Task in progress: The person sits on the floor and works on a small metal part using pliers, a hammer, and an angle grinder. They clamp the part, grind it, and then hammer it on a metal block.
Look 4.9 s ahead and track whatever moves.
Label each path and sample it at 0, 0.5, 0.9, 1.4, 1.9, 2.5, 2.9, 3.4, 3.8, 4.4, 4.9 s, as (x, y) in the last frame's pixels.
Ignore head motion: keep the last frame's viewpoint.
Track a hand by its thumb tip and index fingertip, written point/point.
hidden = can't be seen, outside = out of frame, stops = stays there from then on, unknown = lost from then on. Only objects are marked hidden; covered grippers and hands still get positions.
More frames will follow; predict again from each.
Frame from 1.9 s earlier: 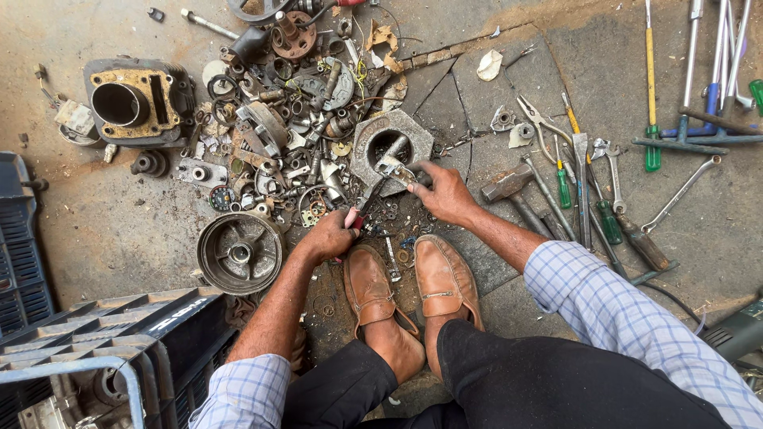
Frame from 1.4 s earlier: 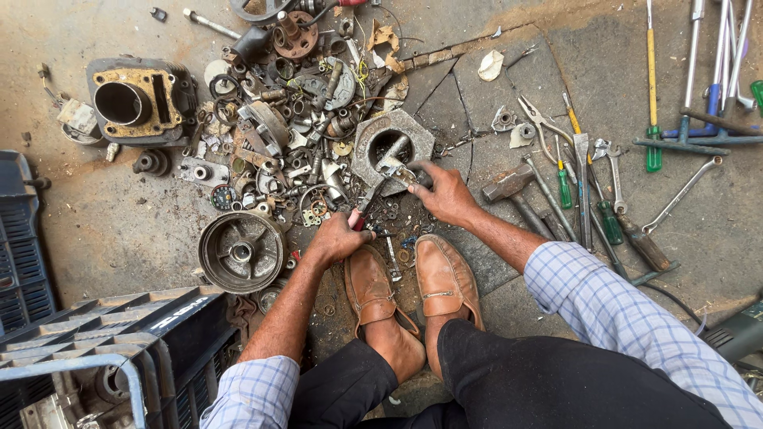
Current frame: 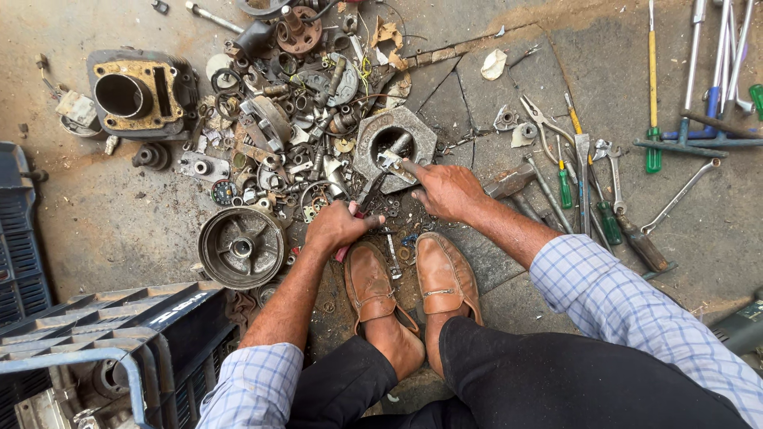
left hand: (379, 220)/(351, 225) (372, 219)/(353, 223) (376, 219)/(355, 223) (379, 219)/(362, 228) (378, 222)/(361, 229) (377, 224)/(358, 229) (375, 223)/(357, 229) (380, 232)/(363, 231) (385, 232)/(370, 234) (388, 226)/(370, 232) (389, 230)/(370, 242)
right hand: (418, 198)/(405, 158) (419, 202)/(406, 156) (421, 214)/(410, 157) (422, 211)/(409, 155) (424, 214)/(410, 158) (426, 216)/(412, 159) (426, 216)/(413, 158) (427, 220)/(416, 162) (426, 229)/(424, 169) (431, 219)/(419, 163) (431, 219)/(418, 162)

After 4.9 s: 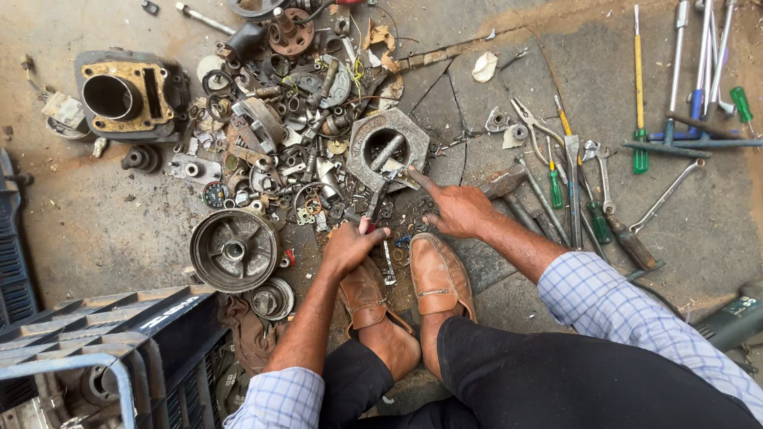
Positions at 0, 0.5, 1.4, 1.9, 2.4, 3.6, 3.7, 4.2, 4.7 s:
small silver metal part: (397, 172) (396, 167) (397, 167) (397, 169) (395, 169) (396, 163) (387, 159) (390, 156) (394, 166)
left hand: (386, 233)/(367, 244) (384, 234)/(364, 239) (380, 233)/(363, 238) (368, 239)/(359, 235) (366, 240)/(360, 236) (366, 244)/(360, 235) stops
right hand: (429, 221)/(415, 165) (426, 221)/(415, 164) (424, 224)/(423, 169) (426, 224)/(421, 171) (423, 224)/(420, 171) (408, 187)/(409, 157) (399, 182)/(398, 147) (398, 168)/(399, 148) (401, 177)/(401, 157)

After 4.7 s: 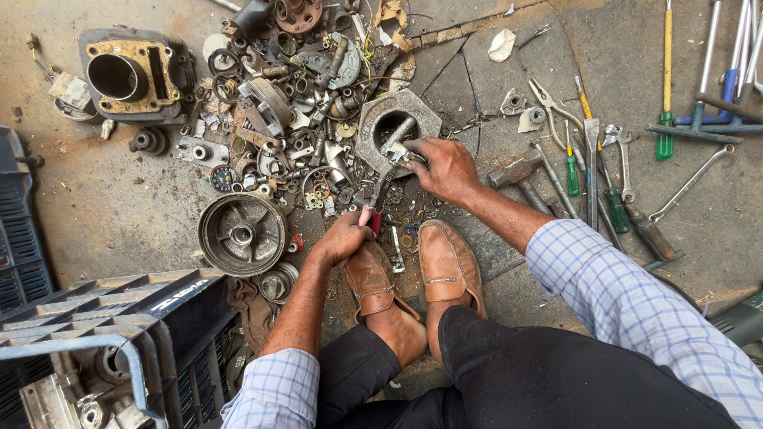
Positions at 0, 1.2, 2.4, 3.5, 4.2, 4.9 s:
red-handled pliers: (374, 204) (376, 205) (373, 202) (375, 194) (363, 189) (356, 186)
small silver metal part: (401, 155) (400, 159) (399, 158) (402, 151) (391, 149) (378, 144)
angle grinder: (742, 322) (742, 322) (742, 322) (742, 322) (742, 322) outside
left hand: (371, 238)/(369, 228) (373, 237)/(368, 227) (384, 223)/(366, 230) (383, 215)/(362, 221) (372, 210)/(343, 218) (365, 213)/(341, 213)
right hand: (408, 166)/(408, 145) (408, 167)/(405, 148) (417, 182)/(422, 150) (441, 222)/(445, 201) (571, 255)/(588, 239) (752, 277)/(743, 290)

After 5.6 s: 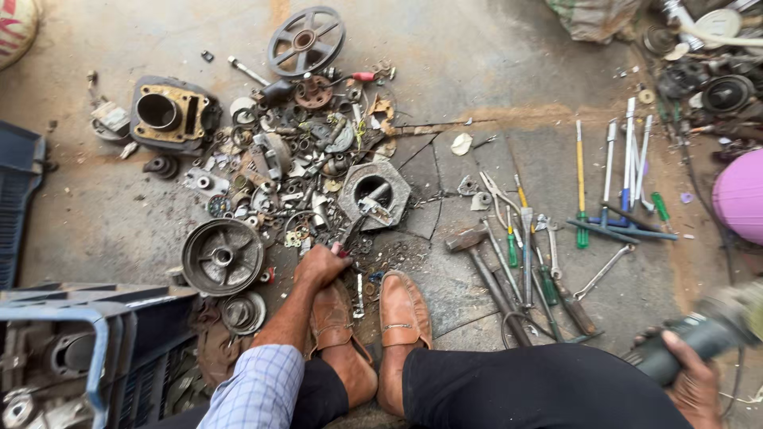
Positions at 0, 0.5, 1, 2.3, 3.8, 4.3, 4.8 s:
angle grinder: (691, 337) (592, 250) (506, 250) (509, 259) (434, 212) stops
right hand: (666, 337)/(666, 329) (561, 250)/(581, 232) (548, 240)/(509, 221) (539, 233)/(508, 225) (414, 225)/(428, 202) stops

